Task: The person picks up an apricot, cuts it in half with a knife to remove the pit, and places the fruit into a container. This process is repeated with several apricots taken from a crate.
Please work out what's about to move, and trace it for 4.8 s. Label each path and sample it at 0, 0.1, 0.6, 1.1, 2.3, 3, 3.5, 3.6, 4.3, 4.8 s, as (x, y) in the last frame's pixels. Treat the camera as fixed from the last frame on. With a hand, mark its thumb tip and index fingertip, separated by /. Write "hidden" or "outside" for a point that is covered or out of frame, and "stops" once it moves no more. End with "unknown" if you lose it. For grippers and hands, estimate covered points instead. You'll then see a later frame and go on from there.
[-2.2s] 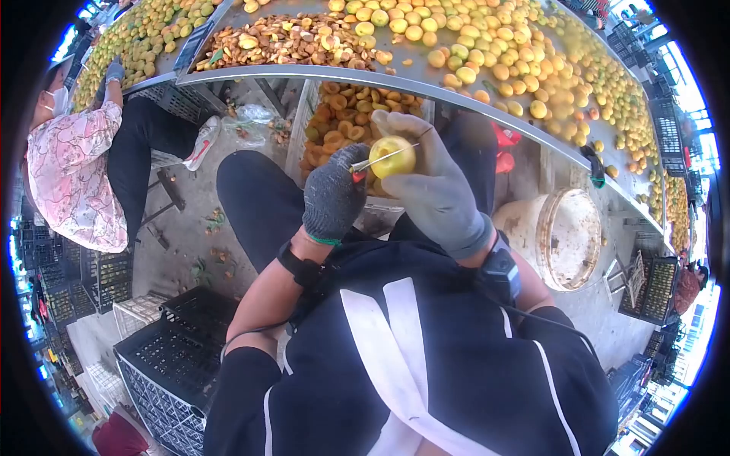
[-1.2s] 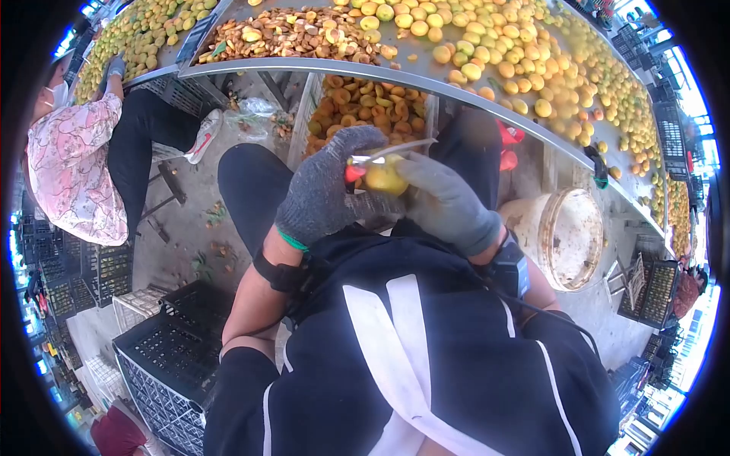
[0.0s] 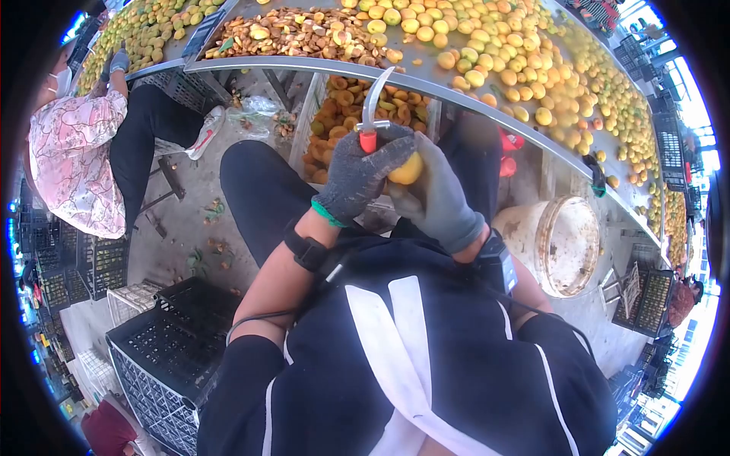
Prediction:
curved knife with red handle: (368, 129) (368, 134) (374, 144) (363, 130) (373, 141) (368, 187) (366, 181) (366, 180) (365, 166) (325, 163)
yellow-orange apricot: (404, 166) (409, 161) (401, 160) (407, 165) (404, 158) (433, 155) (430, 157) (429, 156) (414, 148) (449, 130)
left hand: (409, 147)/(411, 134) (415, 159)/(412, 134) (422, 171)/(414, 137) (402, 146)/(398, 133) (402, 155)/(406, 145) (387, 196)/(378, 169) (357, 187)/(365, 165) (358, 184)/(365, 162) (363, 173)/(366, 157) (335, 172)/(338, 160)
right hand: (428, 136)/(395, 150) (426, 140)/(404, 167) (424, 140)/(389, 168) (425, 137)/(400, 164) (399, 171)/(399, 148) (426, 165)/(432, 132) (421, 165)/(431, 139) (417, 167)/(432, 141) (422, 140)/(412, 128) (458, 133)/(448, 105)

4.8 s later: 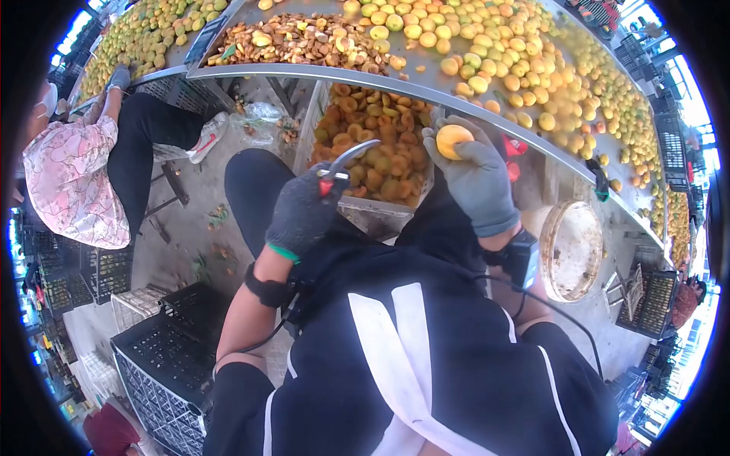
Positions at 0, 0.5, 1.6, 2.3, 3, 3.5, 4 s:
curved knife with red handle: (330, 176) (384, 175) (296, 80) (309, 113) (310, 125) (309, 132) (318, 129)
yellow-orange apricot: (454, 141) (385, 184) (415, 150) (395, 184) (393, 200) (399, 187) (399, 190)
left hand: (340, 184)/(343, 172) (393, 197)/(375, 133) (324, 81)/(332, 83) (335, 95)/(363, 93) (320, 106)/(351, 98) (312, 101)/(323, 103) (326, 102)/(353, 109)
right hand: (463, 145)/(453, 116) (376, 198)/(369, 180) (431, 129)/(401, 126) (401, 156)/(372, 163) (389, 171)/(376, 175) (404, 166)/(388, 164) (411, 163)/(389, 171)

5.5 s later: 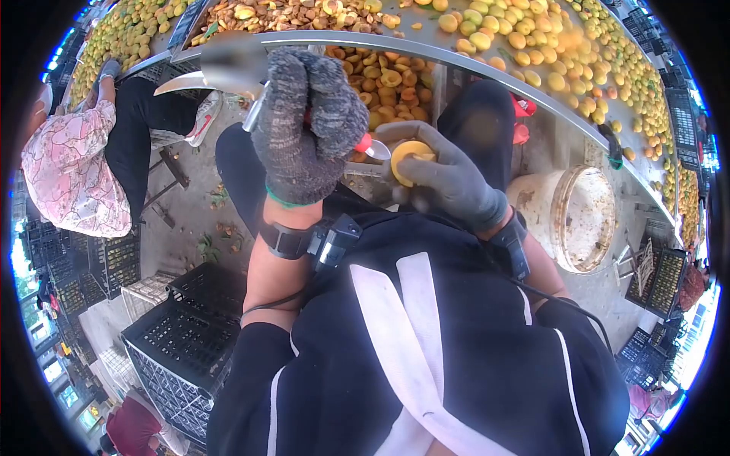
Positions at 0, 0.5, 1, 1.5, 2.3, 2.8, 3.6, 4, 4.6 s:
curved knife with red handle: (271, 105) (304, 123) (305, 112) (294, 103) (245, 88) (253, 131) (270, 133) (284, 128) (289, 128)
yellow-orange apricot: (412, 163) (408, 171) (405, 178) (402, 180) (406, 141) (354, 38) (360, 44) (370, 19) hidden
left hand: (268, 69)/(325, 82) (352, 106)/(359, 93) (341, 86)/(370, 104) (301, 72)/(333, 82) (237, 61)/(262, 63) (241, 101)/(255, 111) (270, 108)/(284, 113) (283, 105)/(295, 113) (291, 101)/(303, 110)
right hand: (398, 171)/(385, 144) (398, 183)/(385, 153) (391, 194)/(385, 159) (388, 195)/(385, 165) (401, 144)/(392, 124) (355, 23)/(340, 22) (355, 14)/(348, 33) (365, 3)/(355, 5) (382, 93)/(387, 93)

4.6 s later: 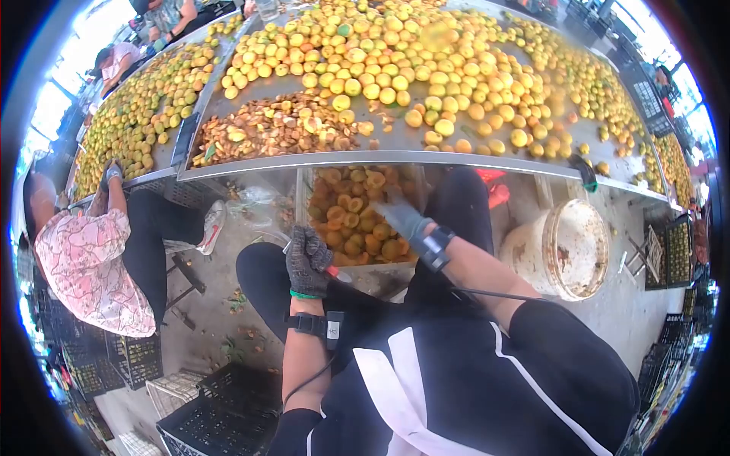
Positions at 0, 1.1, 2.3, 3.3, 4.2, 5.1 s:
curved knife with red handle: (299, 251) (322, 261) (338, 271) (348, 263) (328, 202) (371, 226)
left hand: (296, 227)/(308, 235) (336, 247)/(343, 257) (349, 259)/(357, 267) (360, 248)/(359, 261) (343, 196)/(343, 204) (383, 234)/(367, 225)
right hand: (369, 202)/(374, 199) (370, 271)/(369, 266) (372, 274)/(369, 264) (373, 271)/(367, 267) (462, 127)/(460, 115) (401, 192)/(383, 194)

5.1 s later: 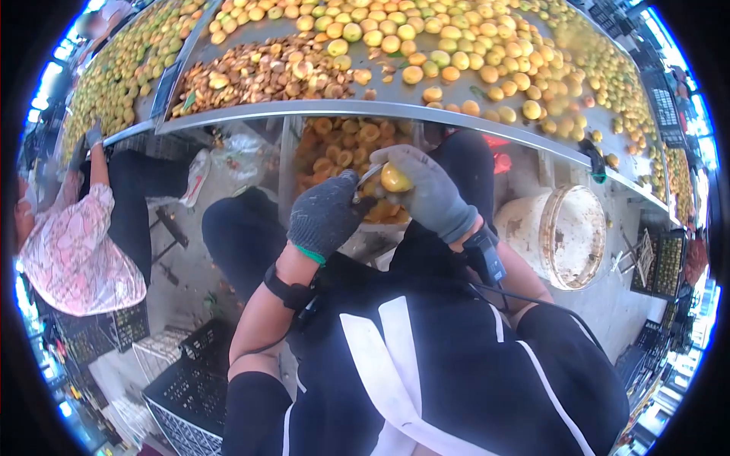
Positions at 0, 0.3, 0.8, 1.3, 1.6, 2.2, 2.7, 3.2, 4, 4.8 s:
curved knife with red handle: (358, 188) (358, 211) (336, 209) (356, 191) (366, 196) (515, 203) (585, 237) (588, 256) (592, 227) (455, 228)
yellow-green blemished apricot: (396, 177) (398, 174) (443, 157) (488, 169) (410, 177) (567, 199) (602, 255) (602, 267) (619, 280) (512, 217)
left hand: (371, 198)/(353, 187) (374, 209)/(379, 207) (349, 207)/(355, 205) (365, 190)/(365, 186) (373, 205)/(359, 181) (517, 213)/(522, 191) (575, 240)/(587, 232) (578, 247)/(591, 243) (594, 240)/(591, 231) (472, 245)/(463, 219)
right hand: (396, 153)/(375, 153) (414, 147)/(386, 154) (474, 140)/(440, 137) (514, 171)/(483, 151) (421, 174)/(397, 158) (585, 204)/(568, 176) (604, 266)/(600, 243) (603, 274)/(600, 258) (611, 288)/(627, 274) (508, 241)/(510, 189)

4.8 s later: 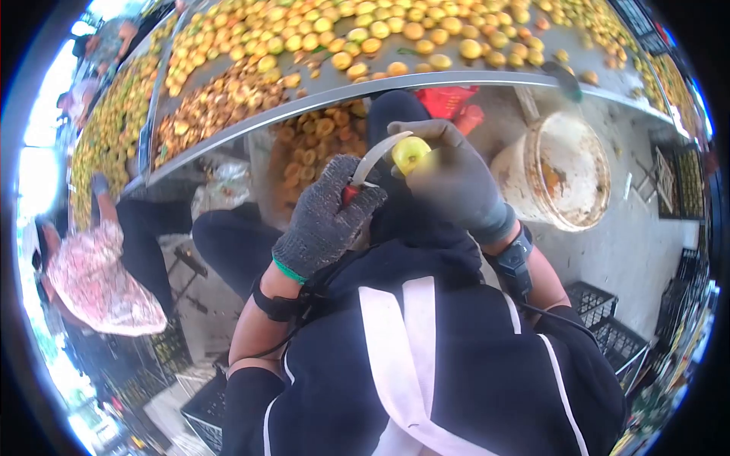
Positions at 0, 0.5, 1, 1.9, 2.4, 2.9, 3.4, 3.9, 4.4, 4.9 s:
curved knife with red handle: (355, 186) (287, 222) (270, 224) (304, 223) (318, 215) (307, 217) (283, 240) (168, 230) (254, 240) (265, 238)
yellow-green blemished apricot: (411, 155) (297, 187) (264, 202) (323, 206) (334, 209) (323, 206) (280, 227) (263, 199) (282, 203) (283, 215)
left hand: (379, 198)/(365, 175) (297, 236)/(286, 219) (281, 239)/(271, 227) (324, 250)/(313, 228) (330, 243)/(322, 226) (323, 245)/(315, 226) (299, 256)/(283, 231) (180, 223)/(174, 206) (271, 240)/(253, 225) (279, 238)/(264, 222)
right hand: (410, 182)/(403, 127) (291, 212)/(283, 174) (262, 226)/(253, 191) (314, 213)/(311, 197) (317, 217)/(320, 199) (306, 219)/(309, 202) (274, 226)/(266, 226) (261, 210)/(252, 191) (275, 224)/(268, 189) (276, 237)/(271, 207)

